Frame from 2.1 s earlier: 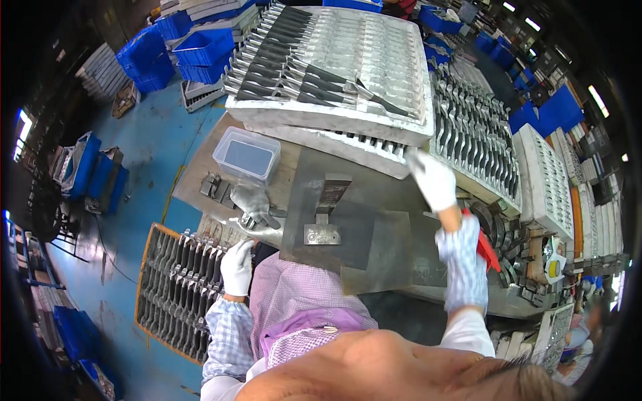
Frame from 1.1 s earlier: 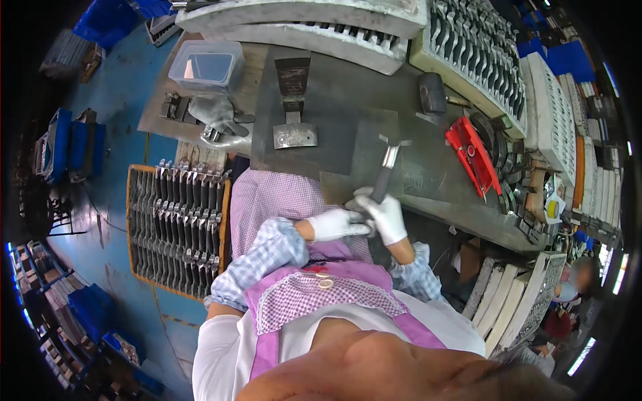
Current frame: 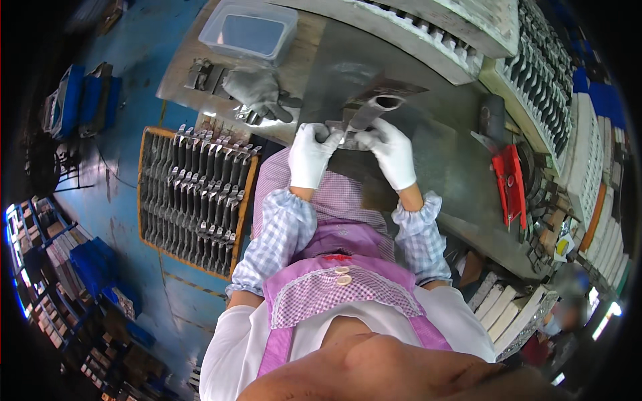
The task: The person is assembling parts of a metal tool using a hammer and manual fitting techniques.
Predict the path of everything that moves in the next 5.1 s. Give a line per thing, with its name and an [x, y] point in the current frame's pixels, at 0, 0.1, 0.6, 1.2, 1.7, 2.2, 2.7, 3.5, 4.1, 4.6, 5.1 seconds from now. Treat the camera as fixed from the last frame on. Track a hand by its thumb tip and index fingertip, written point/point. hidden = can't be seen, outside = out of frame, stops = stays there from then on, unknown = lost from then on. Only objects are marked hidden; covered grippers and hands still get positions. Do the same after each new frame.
black-grip metal handle: [365, 114] [365, 115] [357, 109] [177, 243] hidden hidden hidden hidden hidden hidden hidden
black-grip metal handle: hidden hidden hidden hidden hidden hidden hidden outside [497, 57] [470, 150] [402, 164]
black-grip metal handle: hidden hidden hidden hidden hidden hidden hidden outside [566, 77] [527, 151] [435, 156]
left hand: [336, 136]/[323, 135] [339, 136]/[322, 138] [335, 132]/[318, 136] [195, 227]/[190, 220] [194, 228]/[191, 222] [200, 83]/[188, 66] outside unknown
right hand: [357, 137]/[362, 126] [373, 141]/[373, 132] [364, 139]/[364, 129] [308, 185]/[292, 183] [355, 188]/[351, 181] [490, 44]/[486, 32] [436, 22]/outside outside [484, 34]/[493, 29] [507, 58]/[507, 41] [461, 162]/[453, 121]

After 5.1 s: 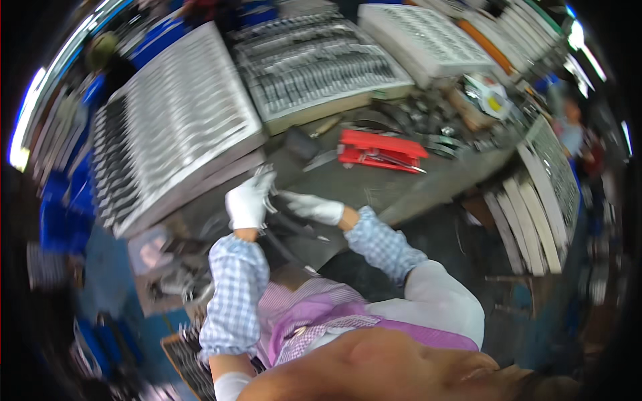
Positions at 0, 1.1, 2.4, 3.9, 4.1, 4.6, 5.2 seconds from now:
black-grip metal handle: hidden [365, 254] [250, 248] hidden hidden hidden hidden
black-grip metal handle: [282, 248] [291, 214] [291, 214] hidden [282, 215] [336, 274] [240, 248]
black-grip metal handle: [291, 224] [290, 202] stops
left hand: [272, 172]/[268, 173] [281, 262]/[272, 253] [250, 263]/[247, 275] [247, 391]/[244, 391] [217, 362]/[212, 359] [296, 273]/[295, 262] [233, 282]/[233, 277]
right hand: [295, 214]/[279, 193] [351, 263]/[350, 251] [264, 254]/[261, 249] [294, 201]/[290, 180] [289, 226]/[291, 210] [338, 287]/[337, 281] [240, 262]/[244, 250]

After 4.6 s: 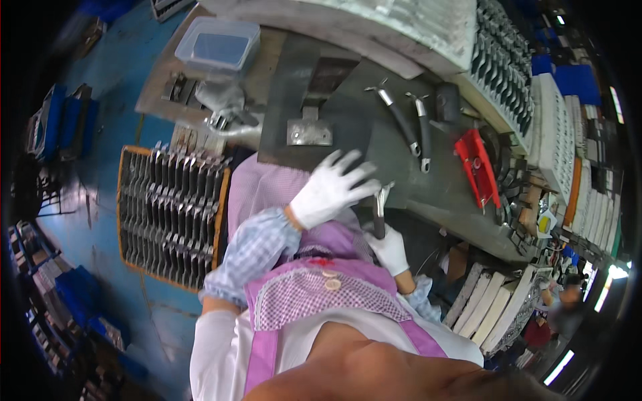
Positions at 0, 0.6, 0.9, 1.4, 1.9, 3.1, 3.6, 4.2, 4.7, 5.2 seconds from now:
black-grip metal handle: [379, 220] [323, 115] [323, 113] [334, 112] [156, 236] hidden hidden hidden hidden hidden
black-grip metal handle: [402, 122] [402, 122] [402, 122] [402, 122] [402, 122] [412, 209] [347, 166] [324, 114] [322, 108] [152, 239]
left hand: [355, 189]/[369, 180] [270, 141]/[271, 135] [303, 134]/[288, 138] [304, 137]/[289, 137] [168, 226]/[161, 217] [321, 177]/[324, 164] [322, 172]/[323, 156] [301, 135]/[287, 142] [298, 136]/[283, 137] [162, 231]/[155, 222]
right hand: [367, 232]/[368, 225] [304, 127]/[317, 119] [334, 135]/[334, 126] [329, 135]/[326, 123] [254, 185]/[237, 183] [396, 212]/[401, 206] [314, 170]/[317, 161] [335, 142]/[335, 133] [322, 136]/[322, 122] [274, 169]/[262, 158]

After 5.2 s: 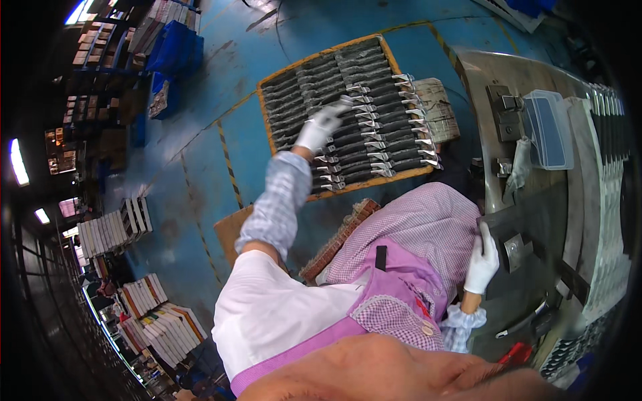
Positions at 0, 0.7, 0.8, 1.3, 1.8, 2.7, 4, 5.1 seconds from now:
black-grip metal handle: [523, 322] [522, 327] [522, 317] [459, 329] [533, 276] [521, 255] hidden hidden
left hand: [336, 124]/[341, 112] [340, 114]/[346, 105] [389, 129]/[398, 123] [488, 295]/[503, 296] [497, 252]/[500, 238] [501, 240]/[493, 231] [290, 102]/[290, 97] unknown
right hand: [476, 236]/[482, 222] [512, 321]/[518, 328] [512, 314]/[515, 318] [448, 326]/[450, 324] [509, 258]/[513, 258] [507, 261]/[510, 261] [553, 313]/[555, 305] [594, 232]/[599, 233]

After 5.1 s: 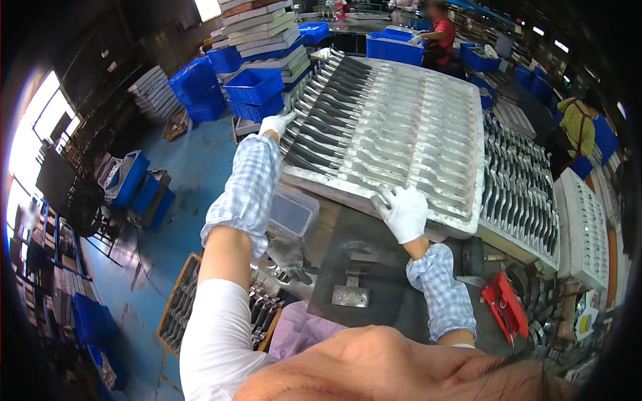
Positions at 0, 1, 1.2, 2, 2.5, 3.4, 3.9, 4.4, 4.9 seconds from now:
black-grip metal handle: hidden [460, 308] [436, 321] [442, 345] [403, 377] [363, 282] [360, 285] [337, 313] [345, 343]
black-grip metal handle: hidden [389, 290] [396, 312] [385, 317] [388, 303] [388, 303] [388, 303] [388, 303] [391, 310]
black-grip metal handle: hidden [415, 296] [411, 317] [399, 315] [402, 309] stops
black-grip metal handle: hidden [473, 291] [443, 308] [441, 301] stops
left hand: [299, 113]/[293, 117] [500, 240]/[486, 224] [465, 285]/[456, 274] [400, 293]/[397, 275] [400, 357]/[402, 346] [345, 296]/[335, 300] [347, 298]/[334, 300] [337, 308]/[336, 313] [349, 335]/[353, 351]
right hand: [379, 200]/[387, 191] [490, 249]/[476, 229] [442, 328]/[433, 298] [435, 352]/[439, 343] [399, 384]/[398, 379] [370, 304]/[371, 298] [368, 302]/[371, 297] [350, 307]/[346, 295] [392, 320]/[399, 308]

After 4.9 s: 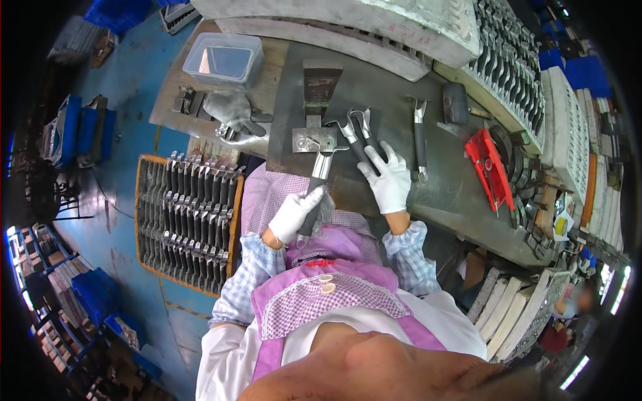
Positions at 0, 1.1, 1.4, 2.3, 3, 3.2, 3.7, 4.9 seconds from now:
black-grip metal handle: [314, 198] [384, 234] [354, 177] [320, 129] [317, 130] [267, 194] [160, 166] hidden
black-grip metal handle: [360, 153] [363, 147] [363, 147] [363, 147] [363, 147] [363, 147] [363, 147] [377, 215]
black-grip metal handle: [374, 146] [387, 144] stops
left hand: [317, 187]/[326, 207] [372, 212]/[392, 205] [328, 178]/[327, 166] [305, 143]/[291, 149] [302, 140]/[302, 143] [270, 166]/[283, 158] [163, 159]/[161, 154] [359, 190]/[365, 179]
right hand: [365, 164]/[371, 149] [370, 249]/[369, 244] [328, 176]/[330, 160] [332, 147]/[333, 139] [313, 138]/[307, 126] [275, 162]/[256, 159] [324, 172]/[316, 163] [390, 197]/[384, 191]

